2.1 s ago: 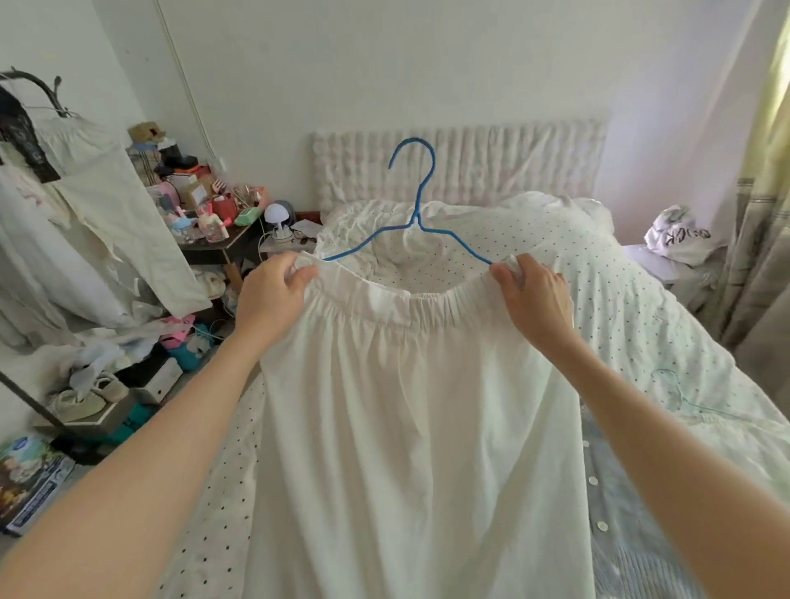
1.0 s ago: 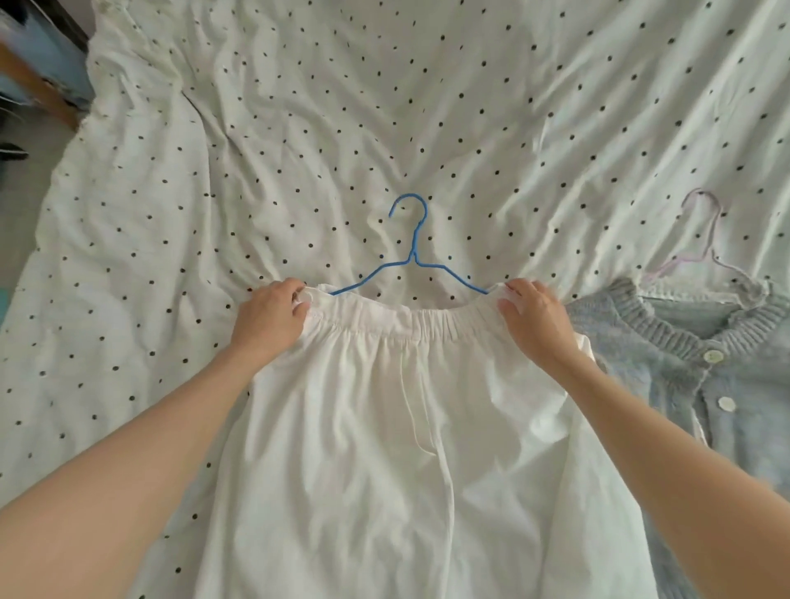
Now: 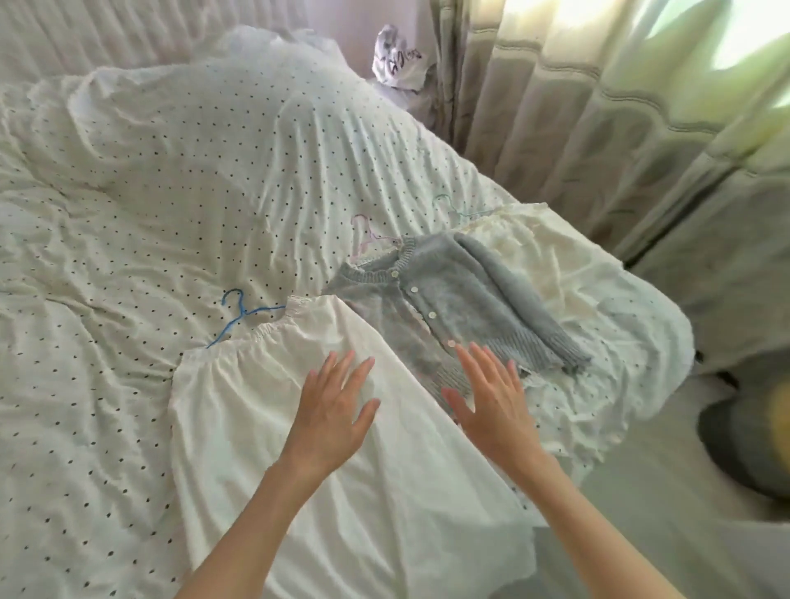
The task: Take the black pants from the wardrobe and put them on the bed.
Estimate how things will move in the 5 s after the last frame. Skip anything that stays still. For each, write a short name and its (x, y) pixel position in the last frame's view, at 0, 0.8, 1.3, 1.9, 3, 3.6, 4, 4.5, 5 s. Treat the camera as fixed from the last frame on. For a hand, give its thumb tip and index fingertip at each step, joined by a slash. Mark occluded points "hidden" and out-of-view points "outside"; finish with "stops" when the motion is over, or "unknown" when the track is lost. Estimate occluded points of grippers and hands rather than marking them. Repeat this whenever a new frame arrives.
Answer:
left hand: (375, 399)/(370, 365) outside outside unknown
right hand: (445, 387)/(456, 345) outside unknown

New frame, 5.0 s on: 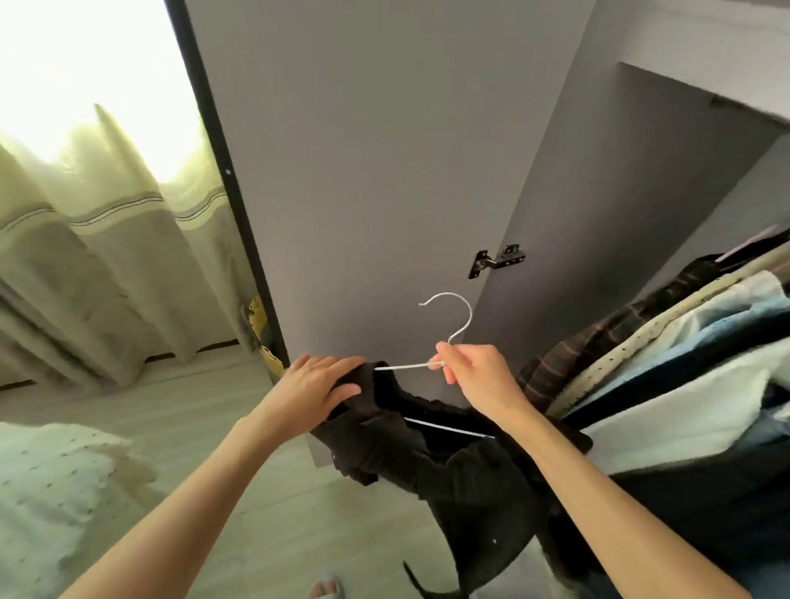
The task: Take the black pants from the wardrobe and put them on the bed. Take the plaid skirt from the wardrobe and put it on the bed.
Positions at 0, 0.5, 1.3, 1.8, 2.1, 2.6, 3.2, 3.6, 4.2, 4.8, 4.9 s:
black pants on white hanger: (463, 482) (238, 497) outside outside outside outside outside (50, 499) stops
left hand: (361, 381)/(365, 355) (55, 489)/(56, 490) unknown
right hand: (438, 340)/(436, 385) (244, 354)/(247, 355) unknown

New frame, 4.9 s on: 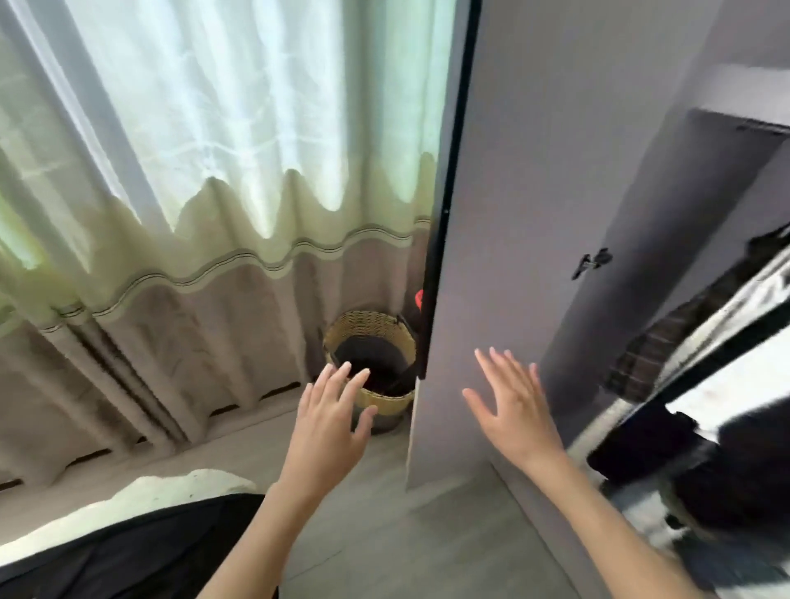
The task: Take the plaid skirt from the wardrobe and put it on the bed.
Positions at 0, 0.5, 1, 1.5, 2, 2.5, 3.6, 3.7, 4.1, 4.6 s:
brown plaid skirt on pink hanger: (660, 346) (660, 346) (660, 346) (660, 346) (683, 344) (662, 334) (640, 463) (609, 459) (423, 465) outside
left hand: (372, 407)/(365, 376) (629, 375)/(606, 345) (725, 289)/(727, 269) (758, 265)/(752, 238) (780, 242)/(783, 238) (767, 243)/(776, 239) (559, 368)/(554, 352) (532, 376)/(522, 370) (339, 506)/(311, 484) outside
right hand: (464, 386)/(475, 343) (723, 348)/(739, 313) outside outside outside outside (622, 337)/(630, 361) (584, 336)/(587, 354) (399, 394)/(402, 409) outside

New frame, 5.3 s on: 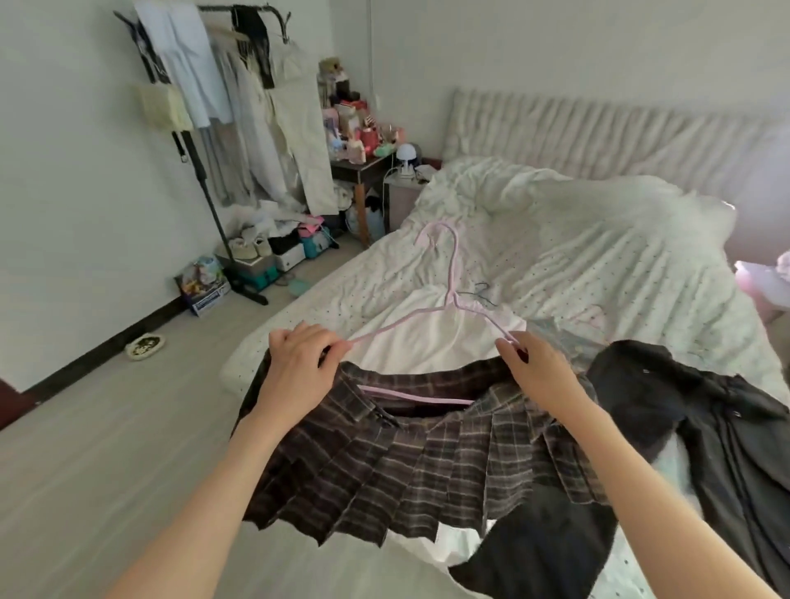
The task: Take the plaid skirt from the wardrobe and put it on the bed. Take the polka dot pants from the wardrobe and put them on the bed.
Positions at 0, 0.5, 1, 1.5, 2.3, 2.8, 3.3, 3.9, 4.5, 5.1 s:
brown plaid skirt on pink hanger: (420, 457) (344, 355) (323, 304) (334, 285) (375, 305) (371, 288) (371, 288) (371, 288) hidden hidden
left hand: (347, 340)/(341, 354) (269, 268)/(266, 274) (280, 225)/(276, 232) (338, 225)/(335, 230) (388, 259)/(389, 262) (396, 270)/(403, 268) (416, 287)/(434, 291) (391, 475)/(428, 503) outside unknown
right hand: (497, 340)/(500, 340) (399, 272)/(412, 289) (375, 239)/(384, 253) (403, 248)/(402, 256) (440, 276)/(441, 282) (433, 272)/(447, 281) (431, 312)/(460, 326) (329, 556)/outside unknown

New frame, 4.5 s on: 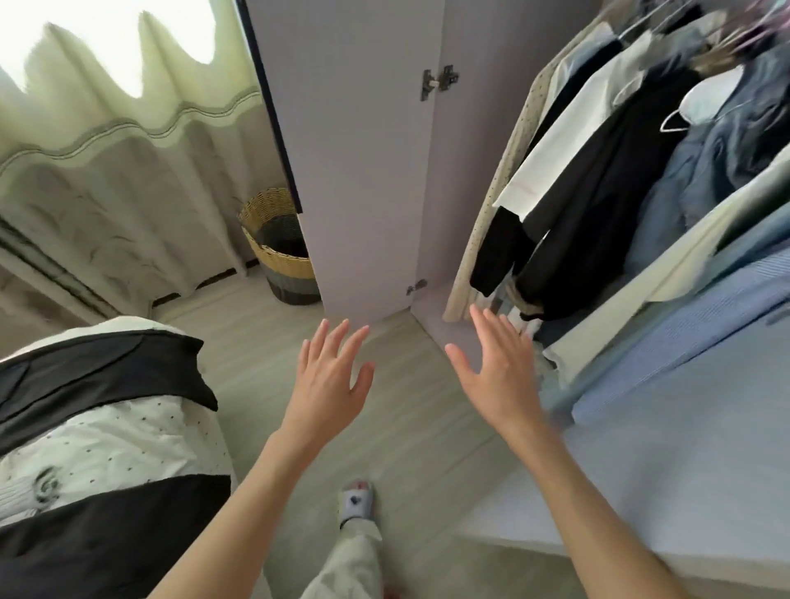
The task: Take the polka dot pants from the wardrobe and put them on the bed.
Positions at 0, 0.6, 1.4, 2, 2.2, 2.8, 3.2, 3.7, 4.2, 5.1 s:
cream polka dot pants on blue hanger: (504, 173) (504, 173) (504, 173) (499, 205) (504, 199) (498, 199) (490, 235) (522, 264) (498, 263) (289, 358)
left hand: (373, 360)/(364, 328) (456, 187)/(459, 173) (550, 64)/(553, 53) (573, 37)/(569, 44) (568, 25)/(565, 37) (521, 50)/(524, 54) (504, 68)/(502, 79) (490, 105)/(497, 90) (442, 121)/(434, 136) (186, 325)/(190, 337)
right hand: (448, 340)/(473, 302) (518, 188)/(551, 175) (584, 49)/(590, 48) (592, 55)/(595, 63) (592, 54)/(596, 60) (548, 12)/(544, 31) (533, 60)/(528, 69) (546, 114)/(542, 116) (510, 111)/(519, 128) (234, 227)/(232, 238)

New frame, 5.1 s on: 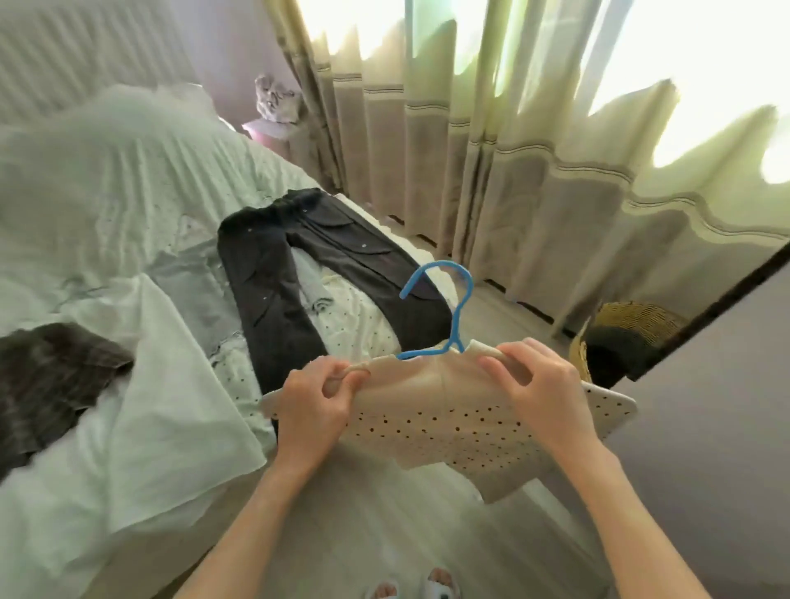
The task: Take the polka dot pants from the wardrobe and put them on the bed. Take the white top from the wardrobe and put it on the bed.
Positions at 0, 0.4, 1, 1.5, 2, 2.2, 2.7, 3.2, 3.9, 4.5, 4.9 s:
cream polka dot pants on blue hanger: (438, 438) (297, 395) (156, 355) (107, 273) (179, 307) (197, 317) (203, 328) (195, 316) (195, 316) hidden hidden
left hand: (365, 366)/(359, 372) (192, 354)/(190, 366) outside outside (60, 238)/(62, 243) (93, 256)/(94, 261) (101, 265)/(101, 261) (128, 273)/(125, 272) (222, 288)/(240, 278) (486, 427)/(513, 402) (741, 594)/outside
right hand: (480, 360)/(482, 356) (350, 294)/(355, 303) (133, 189)/(142, 195) (66, 134)/(80, 140) (160, 201)/(166, 208) (178, 220)/(184, 226) (178, 229)/(184, 231) (160, 247)/(176, 236) (257, 294)/(303, 283) (534, 509)/(620, 517) outside

